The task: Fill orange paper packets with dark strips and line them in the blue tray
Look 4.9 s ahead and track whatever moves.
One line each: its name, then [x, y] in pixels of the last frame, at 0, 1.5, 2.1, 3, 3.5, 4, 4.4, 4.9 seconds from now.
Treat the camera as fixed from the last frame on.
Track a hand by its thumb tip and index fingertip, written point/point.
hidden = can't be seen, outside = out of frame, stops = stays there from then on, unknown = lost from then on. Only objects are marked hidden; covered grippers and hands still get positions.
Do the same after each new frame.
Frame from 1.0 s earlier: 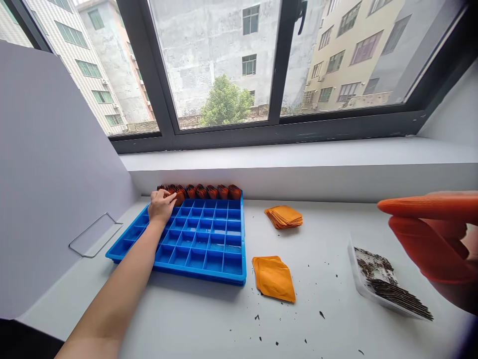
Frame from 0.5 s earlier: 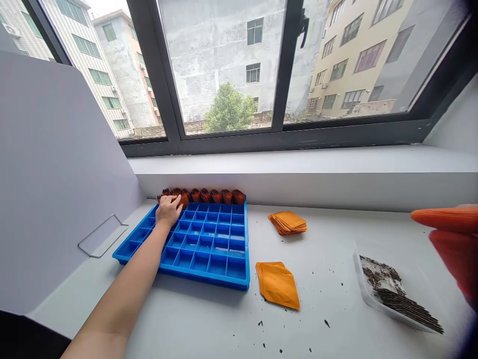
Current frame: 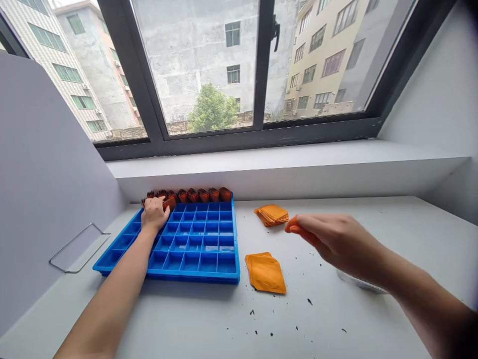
stack of orange paper packets: [266, 272] [258, 264] [287, 240] [293, 243] stops
orange paper packet: hidden hidden hidden [287, 250] [268, 283] [271, 279] [268, 291] [265, 301]
left hand: [168, 206]/[165, 197] [207, 224]/[208, 222] [250, 293]/[259, 296] [248, 287]/[259, 285] [254, 278]/[263, 278] [252, 277]/[258, 280] [258, 289]/[264, 278] [259, 305]/[269, 297]
right hand: [295, 224]/[297, 233] [261, 267]/[253, 251] [285, 240]/[287, 220] [281, 248]/[284, 228] [261, 282]/[257, 269] [271, 277]/[268, 276] [267, 285]/[275, 286] [267, 282]/[283, 296]

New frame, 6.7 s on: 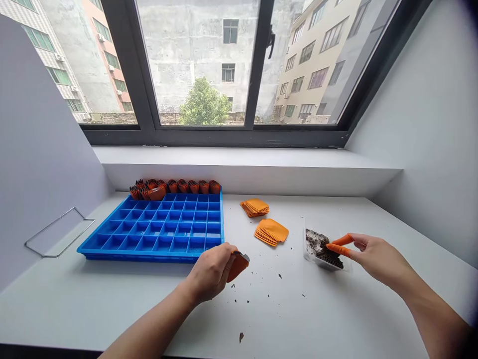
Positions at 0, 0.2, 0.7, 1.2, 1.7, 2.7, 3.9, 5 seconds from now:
orange paper packet: [237, 265] [240, 263] [242, 261] [241, 257] [241, 257] [237, 251] [240, 249] [239, 253]
dark flat strip: hidden [333, 254] [278, 227] [249, 237] [244, 244] [238, 248] hidden hidden
left hand: [232, 257]/[239, 260] [232, 257]/[241, 256] [235, 258]/[243, 244] [232, 257]/[239, 241] [232, 255]/[235, 235] [233, 255]/[237, 241] [236, 258]/[240, 251] [238, 261]/[247, 257]

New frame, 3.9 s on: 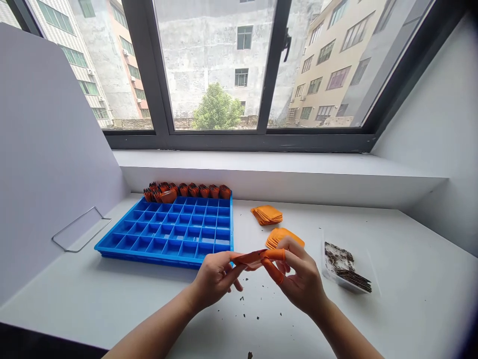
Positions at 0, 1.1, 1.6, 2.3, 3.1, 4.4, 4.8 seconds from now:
orange paper packet: [250, 259] [249, 263] [248, 262] [168, 196] stops
left hand: [246, 268]/[250, 262] [247, 272]/[258, 269] [251, 263]/[253, 264] [168, 193]/[168, 194] [166, 196]/[167, 194] [164, 201]/[165, 202] [163, 203]/[166, 203]
right hand: [267, 256]/[262, 259] [261, 260]/[260, 263] [257, 257]/[256, 259] [253, 263]/[247, 255] [252, 267]/[243, 265] stops

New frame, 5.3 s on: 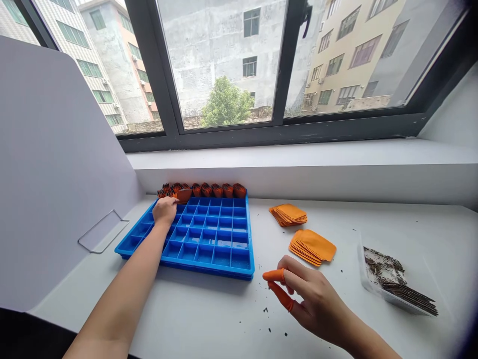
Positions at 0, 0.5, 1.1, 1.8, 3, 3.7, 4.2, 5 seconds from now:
left hand: [176, 201]/[179, 202] [177, 202]/[178, 202] [174, 204]/[174, 204] [174, 205]/[173, 205] [174, 207]/[175, 205] [176, 205]/[175, 204] [173, 206]/[172, 204] [171, 204]/[166, 199]
right hand: [277, 280]/[268, 280] [277, 280]/[267, 278] [268, 273]/[260, 275] [184, 198]/[183, 193] [182, 198]/[178, 201] [187, 195]/[182, 197] [186, 199]/[179, 193] [271, 208]/[268, 218]

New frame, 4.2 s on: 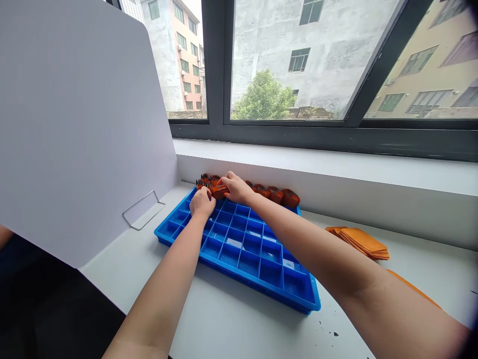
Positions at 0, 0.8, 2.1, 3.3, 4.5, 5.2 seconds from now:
stack of orange paper packets: [413, 287] [413, 287] [413, 287] [413, 287] [413, 287] [398, 292]
left hand: [211, 198]/[210, 196] [210, 195]/[206, 190] [217, 187]/[214, 184] [331, 315]/[356, 323] [332, 319]/[363, 314] [330, 316]/[361, 312]
right hand: [226, 193]/[220, 185] [379, 235]/[356, 245] [402, 298]/[402, 304] [386, 301]/[416, 318] [373, 305]/[371, 289] [385, 298]/[400, 315]

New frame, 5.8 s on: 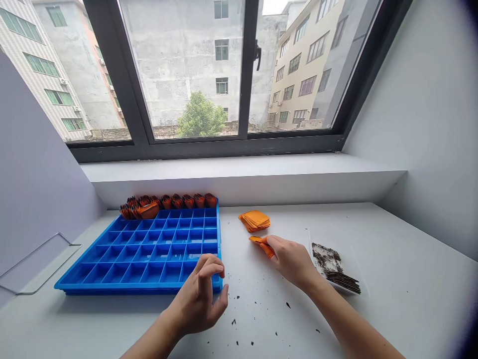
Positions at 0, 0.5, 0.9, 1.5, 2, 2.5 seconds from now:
stack of orange paper packets: [261, 242] [251, 248] [250, 250] [254, 247] stops
left hand: [221, 287]/[226, 274] [221, 288]/[232, 282] [231, 300]/[234, 290] [232, 305]/[234, 290] [232, 301]/[235, 291] [228, 288]/[234, 266]
right hand: [265, 243]/[270, 253] [264, 248]/[258, 247] [264, 255]/[255, 252] [262, 247]/[253, 243] [258, 258]/[254, 259] [248, 262]/[247, 252]

